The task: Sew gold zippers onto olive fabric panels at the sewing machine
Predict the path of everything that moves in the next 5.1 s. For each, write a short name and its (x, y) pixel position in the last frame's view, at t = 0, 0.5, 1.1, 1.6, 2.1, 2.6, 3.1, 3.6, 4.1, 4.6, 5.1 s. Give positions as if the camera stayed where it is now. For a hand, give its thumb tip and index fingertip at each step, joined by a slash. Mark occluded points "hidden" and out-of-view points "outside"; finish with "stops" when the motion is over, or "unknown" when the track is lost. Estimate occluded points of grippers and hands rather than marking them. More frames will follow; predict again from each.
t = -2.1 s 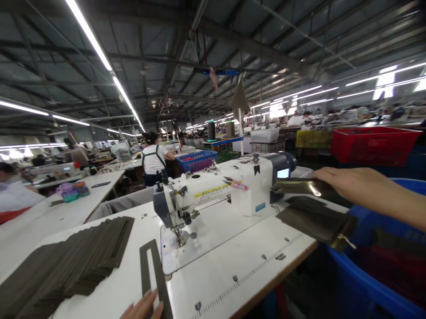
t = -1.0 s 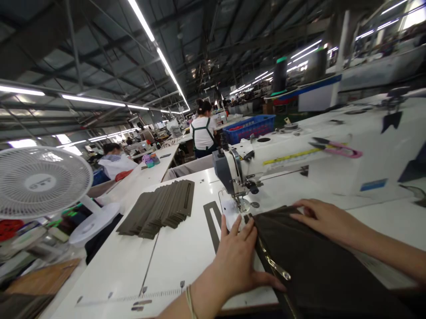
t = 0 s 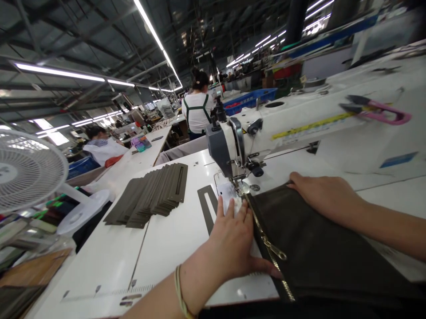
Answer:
olive fabric panel with gold zipper: (313, 244) (304, 245) (305, 237) (296, 234) (294, 235) (300, 244) (297, 236) (301, 217) (302, 210) (305, 213) (304, 224)
slotted olive zipper frame strip: (209, 209) (209, 209) (209, 209) (219, 221) (228, 255) (232, 238) (264, 251) (252, 248) (236, 241) (234, 241) (248, 246)
left hand: (284, 275)/(255, 206) (281, 275)/(254, 203) (273, 273)/(281, 254) (254, 309)/(233, 229) (224, 282)/(227, 244) (219, 222)/(228, 212) (249, 226)/(253, 221) (244, 224)/(253, 215) (236, 222)/(249, 212) (237, 222)/(249, 210) (240, 221)/(251, 209)
right hand: (289, 183)/(291, 188) (289, 232)/(278, 199) (269, 228)/(252, 209) (263, 237)/(246, 213) (262, 225)/(247, 208) (267, 231)/(248, 211) (270, 231)/(252, 208) (264, 225)/(244, 204) (254, 220)/(244, 201) (254, 219)/(246, 200) (263, 226)/(244, 206)

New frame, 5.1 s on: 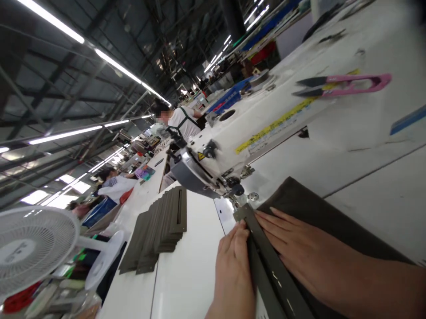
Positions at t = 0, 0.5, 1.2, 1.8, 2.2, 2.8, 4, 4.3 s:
olive fabric panel with gold zipper: (316, 239) (302, 244) (286, 212) (281, 210) (277, 211) (284, 212) (292, 223) (290, 218)
slotted olive zipper frame strip: (270, 268) (275, 263) (269, 238) (268, 239) (265, 238) (267, 241) (258, 228) (258, 225)
left hand: (243, 248)/(252, 231) (251, 249)/(255, 234) (245, 223)/(248, 215) (245, 222)/(247, 214) (245, 222)/(246, 213) (243, 220)/(246, 213) (252, 245)/(256, 235) (249, 239)/(254, 232)
right hand: (270, 249)/(242, 229) (279, 252)/(242, 240) (267, 228)/(239, 219) (265, 227)/(235, 214) (262, 224)/(231, 212) (263, 224)/(234, 208) (297, 292)/(272, 286) (295, 287)/(272, 279)

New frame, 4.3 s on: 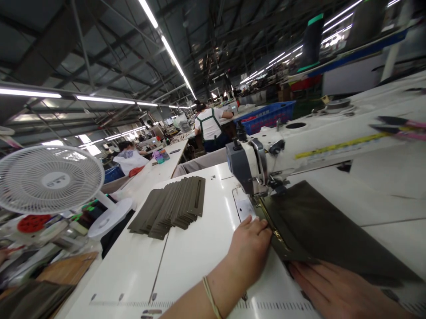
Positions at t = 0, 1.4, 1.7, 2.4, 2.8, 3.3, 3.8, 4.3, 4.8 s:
olive fabric panel with gold zipper: (318, 230) (296, 200) (292, 207) (303, 207) (303, 206) (302, 200) (296, 194) (292, 194) (292, 194)
slotted olive zipper frame strip: (276, 230) (263, 213) (267, 213) (271, 215) (270, 213) (268, 206) (264, 203) stops
left hand: (267, 237)/(273, 233) (265, 226)/(266, 219) (264, 234)/(269, 220) (263, 231)/(271, 217) (268, 231)/(274, 226) (264, 221)/(269, 222) (257, 215)/(261, 214) (259, 220)/(262, 217) (259, 216)/(260, 216)
right hand: (310, 287)/(284, 276) (271, 214)/(266, 217) (271, 203)/(269, 209) unknown

